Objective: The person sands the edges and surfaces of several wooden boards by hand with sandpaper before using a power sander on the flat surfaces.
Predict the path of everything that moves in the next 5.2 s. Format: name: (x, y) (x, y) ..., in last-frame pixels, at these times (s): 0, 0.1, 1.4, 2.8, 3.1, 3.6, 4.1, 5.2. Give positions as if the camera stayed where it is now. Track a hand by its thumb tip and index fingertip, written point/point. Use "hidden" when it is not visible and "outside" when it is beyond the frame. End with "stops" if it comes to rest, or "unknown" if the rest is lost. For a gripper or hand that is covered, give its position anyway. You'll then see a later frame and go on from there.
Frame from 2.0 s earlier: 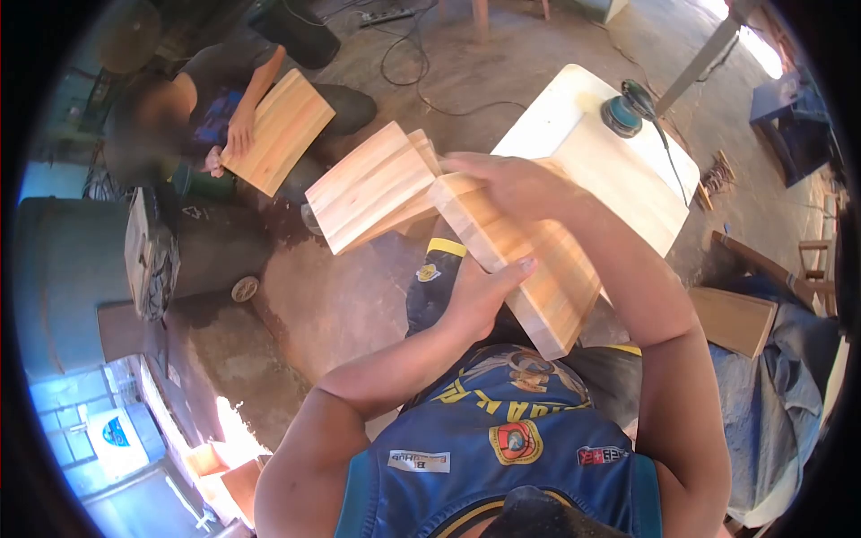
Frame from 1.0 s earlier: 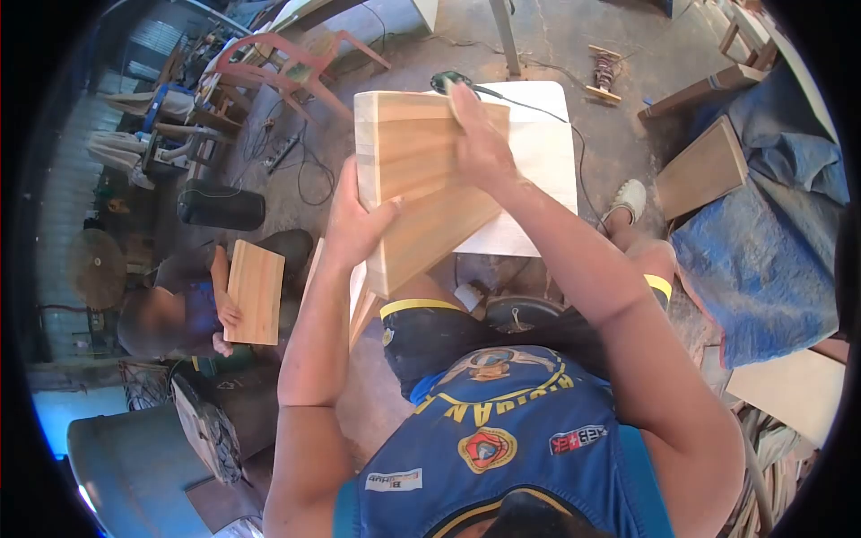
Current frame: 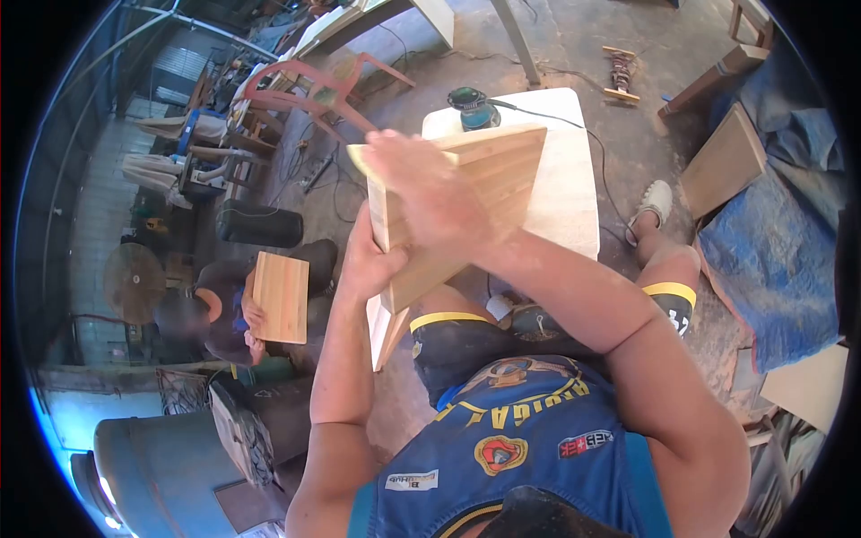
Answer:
laminated wooden board: (464, 202) (439, 213) (430, 203) (435, 223) (441, 225) (443, 221) (439, 230) (436, 241)
folded sandpaper disc: (383, 159) (414, 142) hidden hidden hidden hidden hidden hidden
left hand: (407, 246)/(391, 193) (402, 247)/(388, 195) (400, 213)/(373, 179) (429, 211)/(396, 176) (432, 202)/(399, 172) (432, 220)/(396, 186) (430, 222)/(397, 187) (424, 227)/(391, 195)
right hand: (414, 189)/(368, 148) (462, 171)/(432, 133) (505, 141)/(498, 108) (420, 156)/(378, 141) (419, 154)/(376, 141) (475, 177)/(410, 150) (423, 184)/(375, 163) (405, 187)/(359, 169)

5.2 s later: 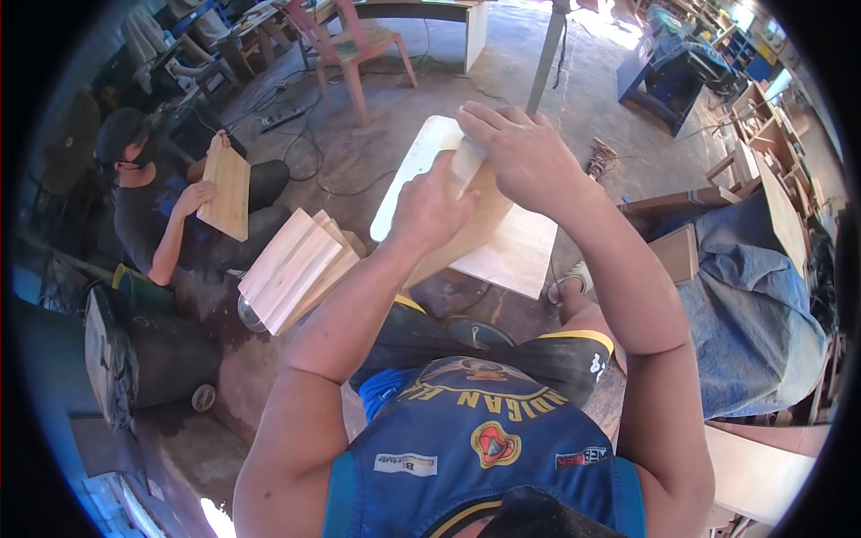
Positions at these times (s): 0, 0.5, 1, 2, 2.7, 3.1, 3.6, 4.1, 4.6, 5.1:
laminated wooden board: (474, 215) (472, 225) (467, 212) (460, 188) (446, 197) (444, 185) (628, 156) (788, 207) (798, 227) hidden
folded sandpaper disc: hidden hidden hidden hidden (524, 217) (575, 241) (653, 268) (686, 359) (691, 341) (656, 300)
left hand: (473, 198)/(450, 158) (478, 193)/(466, 153) (441, 195)/(423, 171) (421, 175)/(404, 147) (393, 163)/(378, 142) (421, 168)/(409, 140) (539, 152)/(547, 142) (777, 181)/(770, 179) (793, 214)/(788, 229) (561, 266)/(557, 265)
right hand: (501, 157)/(473, 120) (503, 167)/(491, 126) (504, 191)/(499, 155) (491, 163)/(493, 138) (541, 198)/(532, 190) (578, 233)/(570, 231) (658, 263)/(649, 246) (689, 366)/(688, 349) (692, 352)/(689, 335) (674, 296)/(658, 279)

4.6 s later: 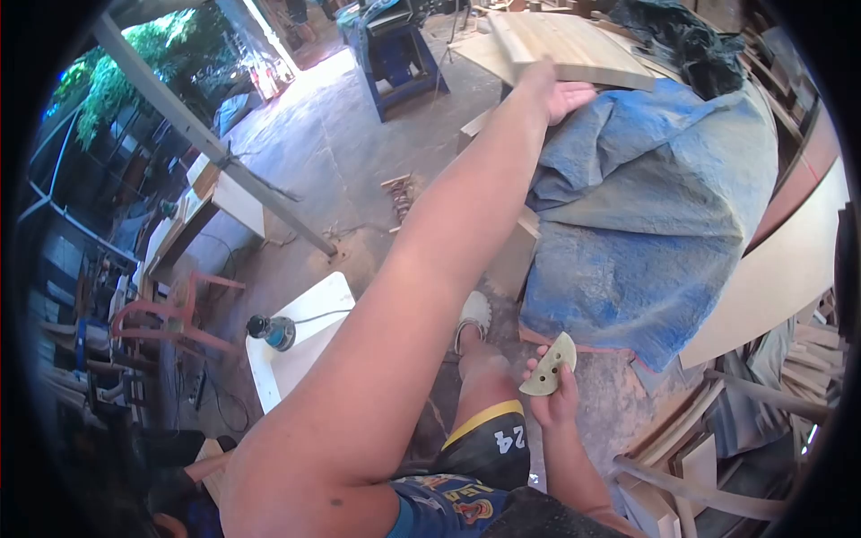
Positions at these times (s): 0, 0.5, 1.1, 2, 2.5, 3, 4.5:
folded sandpaper disc: (549, 366) (484, 352) (354, 416) (343, 426) (269, 407) (268, 392) (268, 392)
pink-striped wooden board: (256, 524) (256, 524) (256, 524) (256, 524) (256, 524) (224, 529) (324, 417)
left hand: (542, 47)/(563, 67) (352, 434)/(358, 426) outside (257, 521)/(267, 518) outside/(276, 532) (269, 536)/(278, 530) (343, 443)/(358, 438)
right hand: (568, 365)/(556, 341) (485, 344)/(457, 341) (323, 420)/(330, 418) (313, 433)/(321, 424) (270, 422)/(252, 409) (266, 475)/(262, 455) (388, 378)/(387, 378)

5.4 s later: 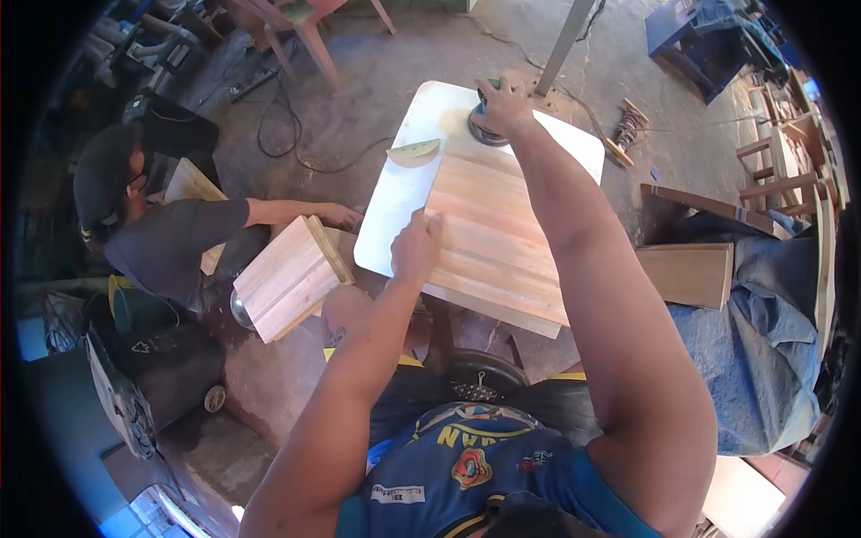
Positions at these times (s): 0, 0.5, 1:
pink-striped wooden board: (495, 235) (515, 247) (519, 261)
teal orbital power sander: (491, 116) (667, 177) (591, 218)
right hand: (480, 117)/(479, 79) (679, 175)/(693, 149) (595, 214)/(604, 182)

